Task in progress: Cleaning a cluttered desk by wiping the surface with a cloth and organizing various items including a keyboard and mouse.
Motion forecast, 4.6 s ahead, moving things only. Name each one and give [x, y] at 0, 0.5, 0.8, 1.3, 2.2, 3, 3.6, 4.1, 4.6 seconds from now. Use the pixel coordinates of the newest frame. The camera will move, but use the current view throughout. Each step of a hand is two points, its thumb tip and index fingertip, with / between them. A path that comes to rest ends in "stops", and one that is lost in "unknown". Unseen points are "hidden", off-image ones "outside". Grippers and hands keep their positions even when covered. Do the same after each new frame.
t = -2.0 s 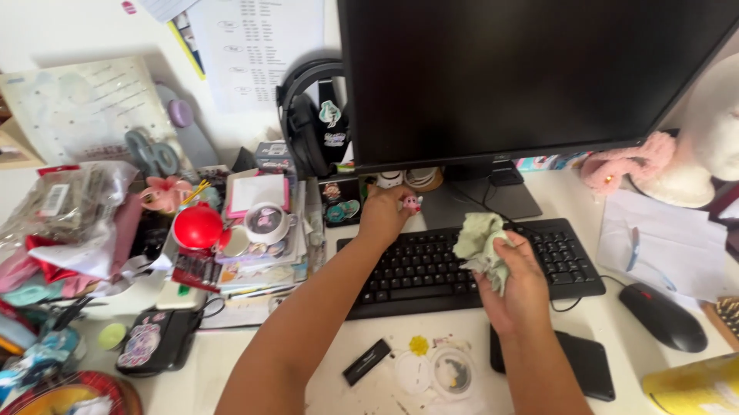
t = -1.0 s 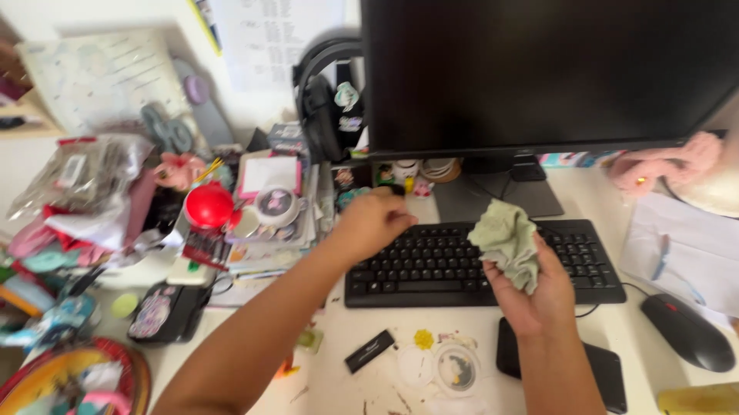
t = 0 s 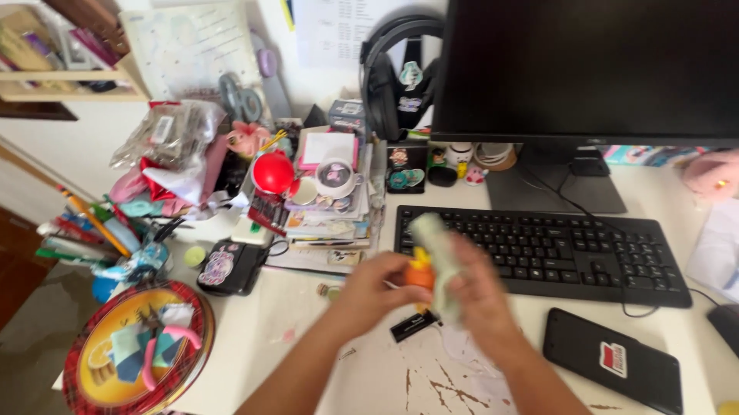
light green cloth: [440, 263] [483, 249] [485, 259] [561, 221] [602, 216] [556, 220] [605, 228] [644, 227] [588, 181]
orange chick figurine: [419, 276] [472, 227] [483, 224] [459, 171] [469, 170] [465, 177] stops
flat black case with red sticker: [611, 360] [611, 360] [611, 360] [611, 360] [611, 360] [520, 242] [526, 187] [542, 178] [531, 183]
left hand: [431, 298]/[418, 284] [469, 234]/[473, 230] [488, 240]/[482, 227] [467, 176]/[450, 162] [482, 181]/[466, 164] [542, 273]/[541, 209] [527, 212]/[500, 170] [537, 204]/[511, 163] [530, 203]/[503, 160]
right hand: [454, 279]/[449, 244] [486, 244]/[471, 222] [470, 255]/[473, 251] [572, 213]/[572, 211] [625, 214]/[628, 204] [561, 251]/[560, 211] [641, 239]/[627, 213] [678, 235]/[663, 214] [579, 187]/[594, 177]

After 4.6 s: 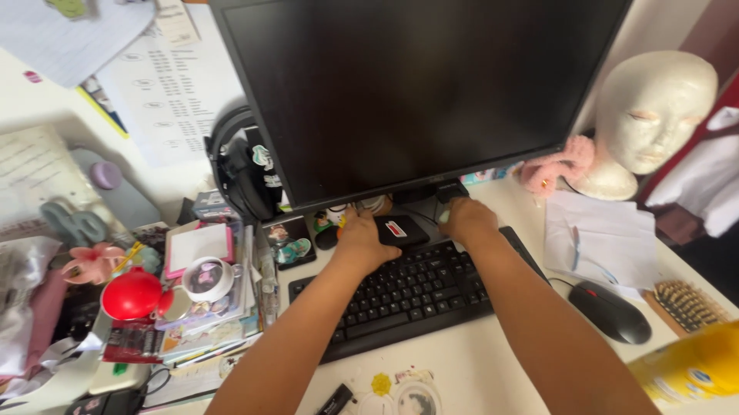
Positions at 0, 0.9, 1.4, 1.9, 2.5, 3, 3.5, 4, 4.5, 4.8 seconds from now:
light green cloth: [445, 216] [453, 229] [457, 237] [483, 238] [469, 328] [499, 379] stops
flat black case with red sticker: [400, 231] [420, 213] [427, 218] [429, 216] [418, 221] stops
round white container with clear top: [417, 401] [417, 401] [417, 401] [417, 401] [417, 401] [423, 411] [422, 400] [395, 386] [367, 378] [354, 359]
left hand: [400, 252]/[368, 217] [414, 236]/[393, 205] [408, 239]/[405, 209] [415, 234]/[406, 200] outside/[334, 392] outside/[383, 412] [399, 411]/[396, 389] [381, 394]/[381, 375] [347, 385]/[352, 363] [331, 369]/[328, 352]
right hand: [440, 222]/[451, 208] [437, 221]/[455, 208] [443, 229]/[456, 215] [479, 214]/[489, 211] [491, 357]/[469, 323] outside outside/[405, 403] outside/[379, 389] [375, 405]/[360, 358] outside/[334, 399]

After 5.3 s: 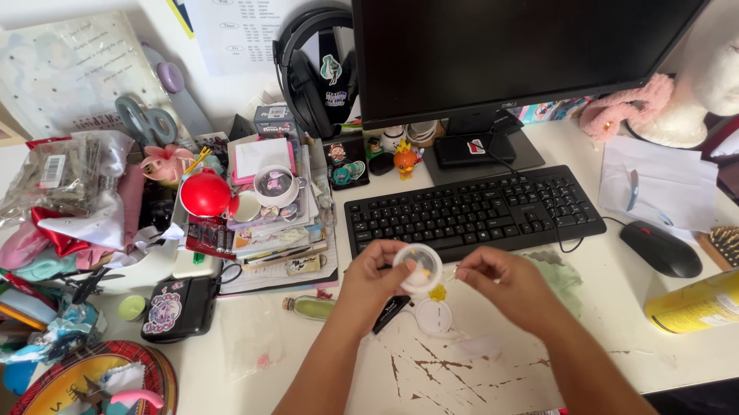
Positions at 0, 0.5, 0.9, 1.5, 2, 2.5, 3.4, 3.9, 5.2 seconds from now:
round white container with clear top: [417, 267] [446, 301] [443, 283] [438, 254] [438, 255] [525, 156] [515, 142] stops
round white lid: [434, 316] [434, 316] [434, 316] [434, 316] [434, 316] [434, 316] [434, 316] [431, 321] [508, 170]
left hand: [414, 263]/[409, 253] [450, 302]/[438, 267] [424, 290]/[421, 270] [428, 278]/[429, 242] [430, 269]/[424, 244] [427, 255]/[423, 240] [418, 257]/[419, 248] [435, 335]/[430, 305] [431, 274]/[422, 256]
right hand: [459, 273]/[460, 278] [439, 267]/[439, 267] [414, 272]/[406, 277] [436, 280]/[422, 272] [454, 264]/[451, 248] [540, 157]/[538, 147] [527, 132]/[540, 131] [453, 331]/[438, 307] [527, 177]/[531, 160]

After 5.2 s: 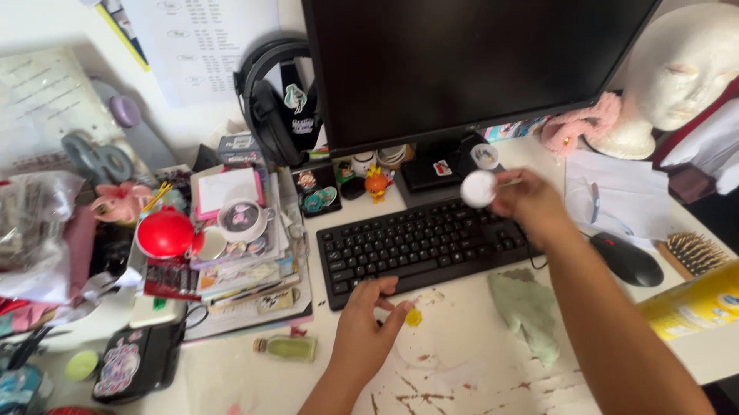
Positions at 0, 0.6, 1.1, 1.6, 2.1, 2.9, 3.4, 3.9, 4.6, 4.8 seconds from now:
round white lid: [478, 189] [485, 157] [480, 155] [481, 158] [479, 153] [485, 157] stops
small yellow flower ornament: [412, 317] [412, 317] [412, 317] [412, 317] [412, 317] [419, 275] [400, 178] [393, 189] [386, 197] [386, 199]
left hand: [407, 302]/[398, 283] [405, 296]/[403, 289] [406, 303]/[402, 293] [406, 301]/[401, 290] [374, 292]/[377, 284] [388, 326]/[384, 310] [395, 326]/[388, 308] [398, 329]/[391, 310] [396, 328]/[389, 309] [383, 328]/[380, 314]
right hand: [496, 196]/[498, 180] [491, 142]/[493, 143] [469, 142]/[480, 144] [476, 152]/[476, 144] [469, 150]/[476, 135] [423, 276]/[414, 268] [403, 172]/[399, 171] [396, 185]/[392, 184] [394, 190]/[387, 188] [395, 199]/[390, 194]

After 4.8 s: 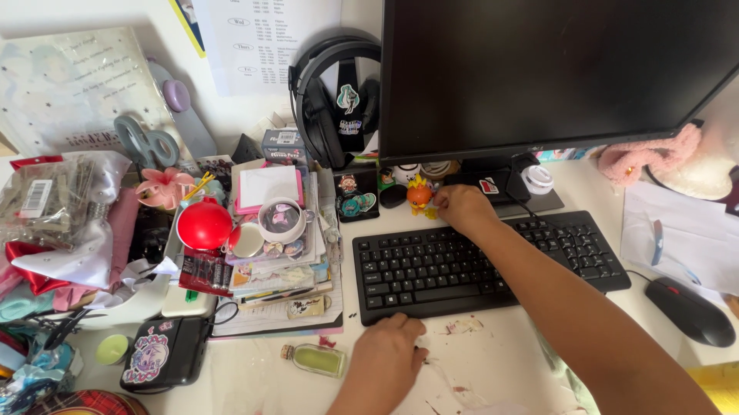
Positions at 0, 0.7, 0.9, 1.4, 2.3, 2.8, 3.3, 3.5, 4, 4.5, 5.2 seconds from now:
light green cloth: [554, 360] [554, 360] [554, 360] [554, 360] [554, 360] [554, 360] [554, 360] [554, 360] [562, 346] [462, 365] [545, 329]
small black rectangular stick: hidden [419, 351] [425, 341] [455, 334] [391, 201] stops
left hand: [422, 352]/[420, 336] [422, 365]/[422, 347] [429, 360]/[434, 338] [456, 361]/[442, 353] [449, 362]/[444, 349] [450, 362]/[446, 352] [393, 334]/[399, 334] [387, 353]/[412, 348] [349, 371]/[365, 346] [320, 390]/[335, 348] [392, 223]/[379, 196]
right hand: [440, 212]/[435, 206] [470, 343]/[459, 333] [475, 366]/[464, 341] [473, 328]/[467, 314] [394, 190]/[388, 186] [392, 191]/[387, 183] [422, 245]/[415, 237] [454, 341]/[429, 327] [551, 363]/[552, 323] [483, 391]/[457, 352] [570, 346]/[550, 324]

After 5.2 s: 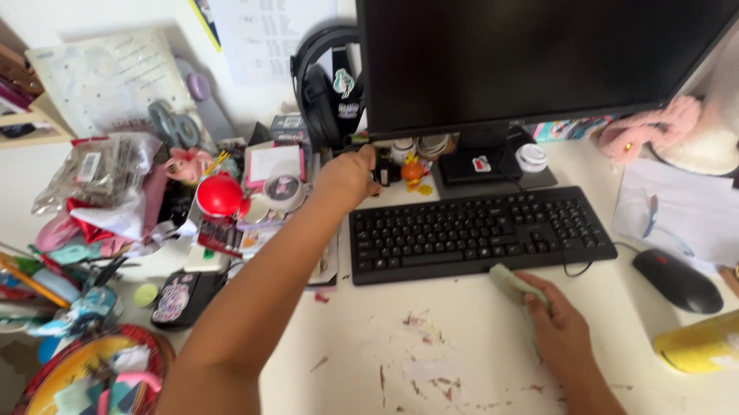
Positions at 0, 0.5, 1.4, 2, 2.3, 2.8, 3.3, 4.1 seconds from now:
small corked green bottle: hidden hidden [394, 173] [390, 172] [395, 178] [400, 171] [336, 170] [350, 193]
left hand: [380, 192]/[368, 167] [400, 190]/[384, 157] [400, 186]/[385, 148] [395, 187]/[385, 163] [399, 193]/[390, 169] [407, 185]/[397, 157] [344, 182]/[333, 159] [345, 203]/[348, 175]
right hand: [533, 297]/[518, 279] [525, 294]/[510, 273] [520, 296]/[506, 277] [518, 299]/[505, 278] [519, 299]/[504, 278] [517, 300]/[503, 280] stops

